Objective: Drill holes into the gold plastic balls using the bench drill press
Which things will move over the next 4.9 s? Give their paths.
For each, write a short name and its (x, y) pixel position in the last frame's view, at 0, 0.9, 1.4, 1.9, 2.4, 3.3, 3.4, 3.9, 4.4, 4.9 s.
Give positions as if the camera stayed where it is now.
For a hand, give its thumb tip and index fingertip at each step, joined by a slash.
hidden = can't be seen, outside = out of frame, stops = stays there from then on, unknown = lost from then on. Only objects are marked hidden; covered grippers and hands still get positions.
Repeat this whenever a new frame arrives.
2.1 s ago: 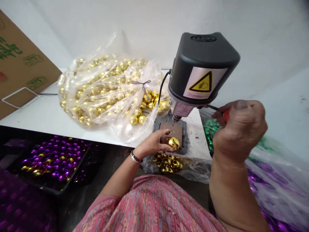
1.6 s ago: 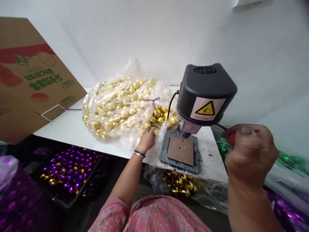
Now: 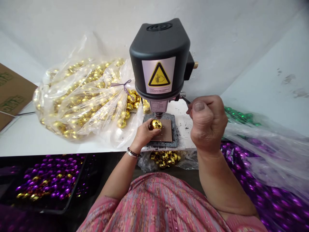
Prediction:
drill press lever with red knob: (190, 106) (186, 112) (186, 110) (190, 106) (190, 108) (188, 106) (188, 107) (190, 106) (189, 112) (185, 111)
gold plastic ball: (156, 124) (157, 127) (155, 128) (158, 161) hidden hidden hidden hidden hidden hidden
gold plastic ball: hidden hidden hidden hidden (117, 123) (136, 125) (144, 127) (157, 125) stops
left hand: (160, 129)/(157, 121) (162, 132)/(160, 120) (162, 132)/(160, 121) (145, 130)/(145, 123) (119, 120)/(119, 117) (137, 123)/(139, 119) (146, 126)/(145, 119) (159, 131)/(156, 120) (161, 132)/(159, 121) (161, 132)/(159, 121)
right hand: (197, 103)/(188, 109) (185, 122)/(182, 121) (191, 115)/(186, 116) (200, 96)/(192, 105) (198, 101)/(190, 108) (197, 105)/(189, 110) (197, 106)/(189, 111) (196, 106)/(188, 111) (187, 116)/(186, 120) (186, 123)/(183, 121)

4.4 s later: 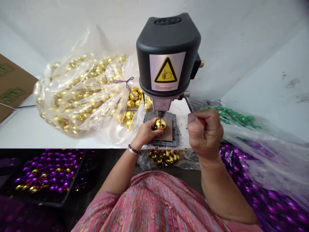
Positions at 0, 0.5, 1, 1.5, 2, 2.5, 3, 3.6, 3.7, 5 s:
drill press lever with red knob: (193, 111) (189, 111) (189, 110) (195, 102) (194, 106) (193, 106) (193, 105) (194, 105) (194, 105) (189, 111)
gold plastic ball: (160, 125) (159, 125) (157, 127) (156, 161) hidden hidden hidden hidden hidden hidden
gold plastic ball: hidden hidden hidden hidden (131, 122) (135, 124) (149, 122) (158, 123) (158, 124) (161, 125)
left hand: (161, 131)/(160, 120) (162, 131)/(160, 119) (162, 131)/(160, 121) (139, 125)/(140, 119) (135, 126)/(131, 122) (138, 130)/(135, 115) (153, 126)/(149, 117) (159, 129)/(158, 117) (159, 129)/(158, 117) (163, 130)/(162, 122)
right hand: (191, 115)/(190, 120) (189, 122)/(186, 121) (194, 116)/(190, 117) (208, 92)/(199, 102) (206, 98)/(197, 106) (205, 103)/(194, 107) (205, 103)/(193, 109) (204, 105)/(192, 110) (203, 105)/(192, 110) (189, 122)/(186, 120)

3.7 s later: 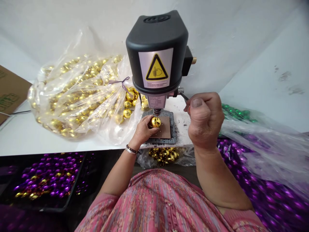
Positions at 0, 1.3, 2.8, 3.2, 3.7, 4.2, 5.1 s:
drill press lever with red knob: (187, 101) (183, 107) (188, 96) (189, 96) (189, 96) (189, 97) (191, 87)
gold plastic ball: hidden hidden (132, 115) (122, 119) (148, 125) (154, 123) (156, 122)
left hand: (157, 128)/(155, 116) (161, 128)/(159, 121) (130, 117)/(132, 111) (126, 121)/(121, 109) (151, 127)/(148, 119) (156, 128)/(154, 118) (159, 126)/(156, 118)
right hand: (195, 100)/(186, 106) (185, 118)/(181, 117) (202, 82)/(193, 94) (204, 82)/(194, 93) (203, 85)/(193, 95) (202, 88)/(191, 98) (200, 55)/(197, 84)

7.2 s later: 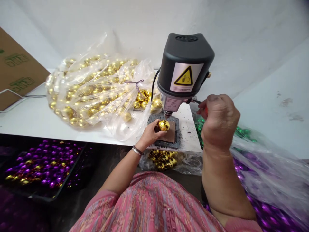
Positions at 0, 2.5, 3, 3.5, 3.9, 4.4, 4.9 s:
drill press lever with red knob: (200, 104) hidden hidden (212, 134) (208, 132) (207, 133) (209, 130)
tied clear bag of gold balls: (101, 93) (114, 88) (111, 89) (107, 90) (104, 94) (102, 97) (101, 93)
left hand: (166, 132)/(164, 126) (85, 84)/(93, 88) unknown

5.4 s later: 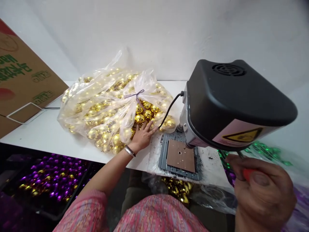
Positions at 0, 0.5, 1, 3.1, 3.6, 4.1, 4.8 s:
drill press lever with red knob: (244, 166) (245, 166) (243, 164) (261, 117) stops
gold plastic ball: hidden hidden (165, 137) hidden hidden (181, 199) (171, 207)
left hand: (149, 134)/(157, 128) (151, 116)/(151, 111) (153, 142)/(155, 143) (168, 194)/(167, 185) (160, 200)/(161, 192) (184, 213)/(179, 185) (173, 225)/(171, 190)

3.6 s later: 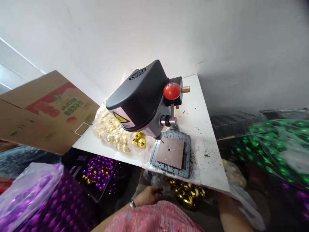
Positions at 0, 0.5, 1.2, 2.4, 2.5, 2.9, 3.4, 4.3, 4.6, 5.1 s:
drill press lever with red knob: (172, 103) (172, 103) (172, 103) (172, 103) (172, 103) (172, 103) (172, 103) (171, 103) (166, 127) (182, 137)
gold plastic ball: hidden (173, 198) (152, 198) (160, 148) (162, 147) (167, 146) (171, 147) stops
left hand: (161, 199)/(165, 193) (170, 210)/(174, 184) (150, 213)/(156, 184) (161, 151)/(159, 145) (163, 150)/(161, 144) (170, 151)/(167, 139) (171, 154)/(171, 139) stops

